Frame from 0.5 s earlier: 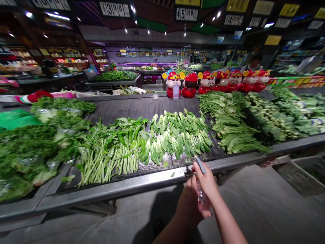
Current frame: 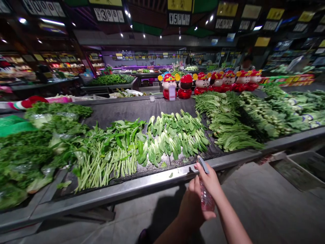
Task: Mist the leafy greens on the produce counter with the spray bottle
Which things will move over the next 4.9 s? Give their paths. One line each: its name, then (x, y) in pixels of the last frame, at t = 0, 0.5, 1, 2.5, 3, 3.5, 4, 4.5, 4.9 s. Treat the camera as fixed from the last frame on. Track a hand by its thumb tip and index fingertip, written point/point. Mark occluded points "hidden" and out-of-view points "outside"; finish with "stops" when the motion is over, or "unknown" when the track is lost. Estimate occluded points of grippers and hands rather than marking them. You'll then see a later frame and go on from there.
clear plastic spray bottle with grey trigger head: (205, 186) (188, 181) (177, 182) (153, 153) (156, 153) (164, 159) (170, 175) (173, 185) (169, 189)
left hand: (217, 220)/(201, 175) (196, 215)/(184, 172) (185, 209)/(174, 173) (159, 169)/(150, 145) (160, 170)/(154, 145) (168, 178)/(162, 150) (174, 200)/(167, 165) (177, 217)/(170, 174) (175, 218)/(167, 178)
right hand: (197, 164)/(196, 159) (183, 160)/(184, 155) (171, 159)/(171, 159) (144, 134)/(147, 141) (150, 134)/(152, 138) (159, 139)/(161, 141) (166, 153)/(167, 156) (169, 161)/(169, 165) (165, 165)/(165, 167)

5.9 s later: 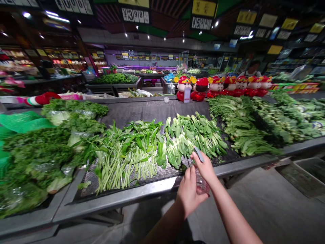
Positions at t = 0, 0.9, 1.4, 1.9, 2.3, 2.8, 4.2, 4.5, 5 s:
clear plastic spray bottle with grey trigger head: (200, 176) (183, 155) (173, 158) (162, 164) (164, 172) (174, 185) (180, 210) (168, 195) (160, 187)
left hand: (207, 197)/(195, 166) (189, 173)/(179, 147) (179, 177)/(170, 150) (165, 184)/(160, 156) (169, 195)/(162, 164) (178, 213)/(172, 177) (189, 240)/(174, 195) (174, 225)/(164, 181) (165, 216)/(158, 176)
right hand: (194, 153)/(191, 152) (176, 135)/(176, 140) (167, 138)/(167, 141) (157, 144)/(158, 150) (159, 152)/(159, 154) (170, 163)/(170, 167) (171, 179)/(169, 183) (161, 169)/(161, 166) (155, 162)/(155, 167)

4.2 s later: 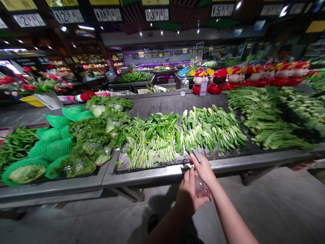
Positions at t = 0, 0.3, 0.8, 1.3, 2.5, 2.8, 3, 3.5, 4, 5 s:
clear plastic spray bottle with grey trigger head: (200, 178) (190, 166) (183, 160) (176, 151) (156, 153) (157, 154) (157, 156) (158, 170) (161, 177) (147, 179)
left hand: (208, 201)/(194, 168) (195, 188)/(185, 156) (188, 181)/(180, 152) (179, 169)/(173, 144) (160, 169)/(154, 145) (161, 173)/(157, 148) (161, 175)/(157, 150) (158, 189)/(160, 163) (161, 199)/(163, 169) (150, 203)/(148, 168)
right hand: (191, 155)/(189, 159) (184, 145)/(182, 145) (178, 140)/(178, 145) (169, 130)/(171, 137) (149, 132)/(151, 137) (152, 135)/(154, 138) (152, 136)/(153, 143) (157, 148)/(158, 153) (159, 154)/(160, 159) (142, 154)/(145, 158)

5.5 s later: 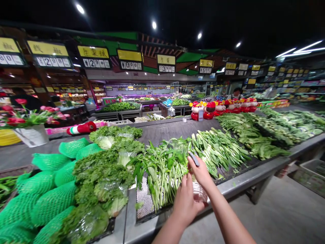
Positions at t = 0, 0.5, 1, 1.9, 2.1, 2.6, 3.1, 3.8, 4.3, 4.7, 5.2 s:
clear plastic spray bottle with grey trigger head: (197, 182) (184, 185) (177, 191) (197, 224) (196, 233) (181, 212) (165, 200) (149, 202) (141, 212) (142, 224) outside
left hand: (203, 205)/(191, 174) (191, 208)/(180, 177) (184, 214)/(173, 182) outside/(193, 212) outside/(192, 217) outside/(180, 203) (166, 224)/(164, 189) (151, 229)/(149, 191) (144, 243)/(142, 196) outside/(143, 206) outside/(153, 238)
right hand: (188, 158)/(188, 165) (177, 161)/(177, 167) (169, 165)/(169, 169) (189, 190)/(189, 198) (187, 195)/(188, 204) (174, 183)/(176, 181) (162, 172)/(163, 173) (145, 175)/(147, 177) (137, 181)/(140, 183) (138, 188)/(142, 191) (149, 214)/(150, 217)

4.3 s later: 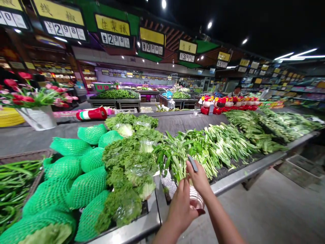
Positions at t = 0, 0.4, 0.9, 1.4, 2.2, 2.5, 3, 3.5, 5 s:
clear plastic spray bottle with grey trigger head: (195, 188) (200, 198) (214, 221) outside (210, 200) (208, 182) (212, 195) (228, 217) (223, 169)
left hand: (203, 212)/(189, 175) (210, 223)/(194, 183) outside/(209, 209) outside/(215, 233) (223, 228)/(204, 185) (218, 207)/(203, 171) (223, 224)/(207, 184) outside/(222, 204) (231, 190)/(219, 161)
right hand: (187, 161)/(185, 164) (190, 168)/(188, 171) (203, 189)/(200, 193) (209, 210)/(208, 217) (200, 168)/(197, 172) (200, 154)/(196, 157) (204, 166)/(202, 172) (218, 183)/(216, 190) (218, 146)/(216, 151)

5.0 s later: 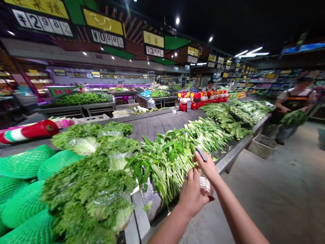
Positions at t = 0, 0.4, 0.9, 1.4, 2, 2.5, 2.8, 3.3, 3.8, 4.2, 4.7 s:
clear plastic spray bottle with grey trigger head: (204, 178) (212, 200) (224, 194) (219, 165) (238, 161) (248, 167) (241, 159) (226, 144) (222, 141) (229, 137) (246, 144)
left hand: (215, 201)/(199, 169) (225, 230)/(207, 190) (234, 223)/(219, 185) (225, 181)/(212, 158) (246, 178)/(227, 156) (254, 182)/(239, 160) (243, 170)/(232, 153) (230, 155)/(218, 141) (227, 153)/(215, 138) (235, 148)/(224, 134) (252, 154)/(237, 140)
right hand: (195, 153)/(194, 157) (203, 170)/(203, 179) (215, 166)/(214, 173) (212, 143)/(210, 149) (229, 142)/(228, 148) (238, 148)/(236, 153) (234, 140)/(232, 145) (219, 128)/(218, 133) (216, 126)/(214, 131) (223, 124)/(221, 129) (237, 129)/(236, 135)

